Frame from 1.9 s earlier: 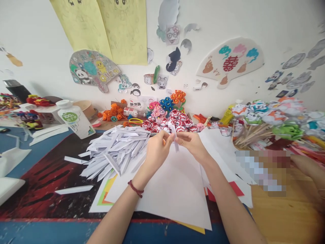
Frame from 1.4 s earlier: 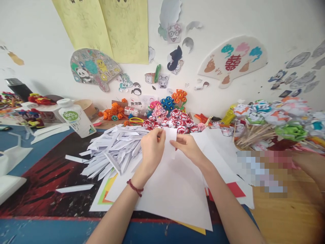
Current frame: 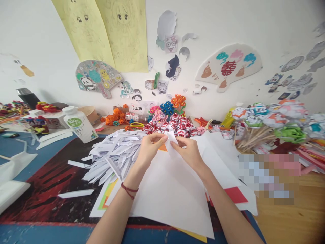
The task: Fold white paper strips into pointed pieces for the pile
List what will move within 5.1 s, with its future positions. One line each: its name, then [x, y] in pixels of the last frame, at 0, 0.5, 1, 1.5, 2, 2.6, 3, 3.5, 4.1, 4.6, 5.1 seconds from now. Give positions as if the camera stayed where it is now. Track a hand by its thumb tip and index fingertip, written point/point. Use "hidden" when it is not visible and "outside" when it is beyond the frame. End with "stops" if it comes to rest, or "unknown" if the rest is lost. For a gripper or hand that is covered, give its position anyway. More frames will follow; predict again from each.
white paper strip: [172, 142] [172, 144] [173, 147] [175, 150] [176, 152] [176, 152] [178, 149] [181, 148] [177, 134] [171, 131] [174, 131]
left hand: [168, 136]/[168, 138] [168, 137]/[166, 139] [168, 137]/[165, 141] [171, 140]/[167, 143] [169, 140]/[168, 142] [169, 140]/[169, 144] [168, 141]/[168, 146] [170, 141]/[171, 142] [169, 138]/[166, 139] [174, 143]/[172, 146] [170, 145]/[173, 145]
right hand: [172, 142]/[173, 147] [171, 143]/[171, 146] [169, 145]/[167, 146] [170, 144]/[169, 144] [171, 146]/[168, 145] [172, 144]/[171, 144] [174, 141]/[172, 141] [177, 143]/[175, 141] [174, 141]/[171, 140] [176, 138]/[175, 142] [179, 137]/[180, 141]

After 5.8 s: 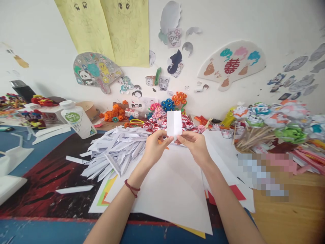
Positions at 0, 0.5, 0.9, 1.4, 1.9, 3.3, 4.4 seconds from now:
white paper strip: [174, 125] [175, 127] [177, 128] [179, 128] [181, 129] [183, 128] [181, 133]
left hand: [173, 137]/[169, 136] [172, 137]/[167, 142] [173, 137]/[167, 143] [172, 136]/[169, 142] [173, 138]/[170, 143] [176, 139]/[173, 145] [170, 139]/[171, 143]
right hand: [178, 137]/[177, 136] [175, 140]/[172, 140] [174, 141]/[172, 140] [176, 140]/[173, 139] [176, 141]/[174, 140] [178, 138]/[178, 139] [178, 135]/[175, 138]

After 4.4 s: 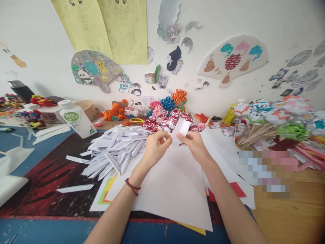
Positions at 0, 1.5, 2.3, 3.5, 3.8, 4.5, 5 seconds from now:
white paper strip: [181, 131] [176, 141] [176, 143] [177, 144] [176, 144] [177, 145] [184, 141]
left hand: [170, 137]/[170, 142] [171, 133]/[170, 135] [173, 134]/[171, 140] [170, 133]/[171, 137] [169, 133]/[169, 136] [171, 136]/[171, 140] [171, 135]/[172, 139]
right hand: [178, 134]/[175, 136] [173, 138]/[171, 140] [174, 138]/[171, 140] [174, 139]/[175, 144] [173, 140]/[174, 145] [173, 138]/[172, 142] [182, 133]/[182, 138]

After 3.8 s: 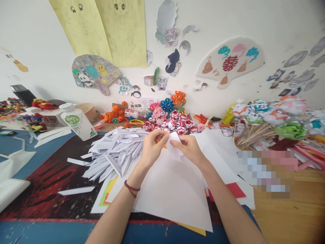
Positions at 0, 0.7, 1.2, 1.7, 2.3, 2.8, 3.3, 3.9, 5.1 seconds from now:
white paper strip: [175, 146] [177, 146] [184, 143] [177, 146] [177, 143] [175, 129] stops
left hand: [169, 135]/[169, 137] [170, 137]/[171, 141] [171, 137]/[172, 140] [170, 139]/[171, 143] [169, 136]/[169, 139] [168, 133]/[165, 137] [169, 140]/[170, 131] [170, 143]/[173, 142] [172, 137]/[173, 137]
right hand: [172, 141]/[174, 147] [173, 140]/[171, 143] [182, 135]/[181, 139] [175, 140]/[175, 143] [174, 141]/[172, 142] [174, 139]/[171, 139] [179, 133]/[179, 140] [179, 137]/[182, 143] [175, 141]/[173, 141]

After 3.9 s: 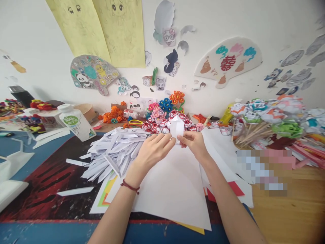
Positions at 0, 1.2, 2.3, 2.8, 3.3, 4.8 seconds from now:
right hand: [177, 136]/[180, 143] [173, 141]/[171, 141] [175, 139]/[172, 142] [174, 140]/[171, 141] [175, 138]/[174, 141] [176, 139]/[176, 141]

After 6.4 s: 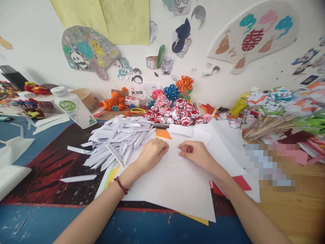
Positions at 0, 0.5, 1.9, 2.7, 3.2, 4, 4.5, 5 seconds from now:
white paper strip: [173, 152] [174, 155] [173, 157] [173, 157] [173, 157] [173, 155] [175, 163] [172, 161]
left hand: [167, 150]/[168, 151] [166, 153]/[169, 150] [167, 153]/[171, 154] [168, 159]/[167, 159] [164, 157]/[165, 159] [171, 155]/[171, 154] [173, 155]/[174, 157] [170, 150]/[170, 154]
right hand: [179, 153]/[180, 152] [180, 152]/[179, 150] [182, 154]/[178, 156] [181, 156]/[181, 160] [188, 158]/[180, 160] [177, 156]/[177, 156] [176, 158]/[179, 161] [175, 159]/[175, 161]

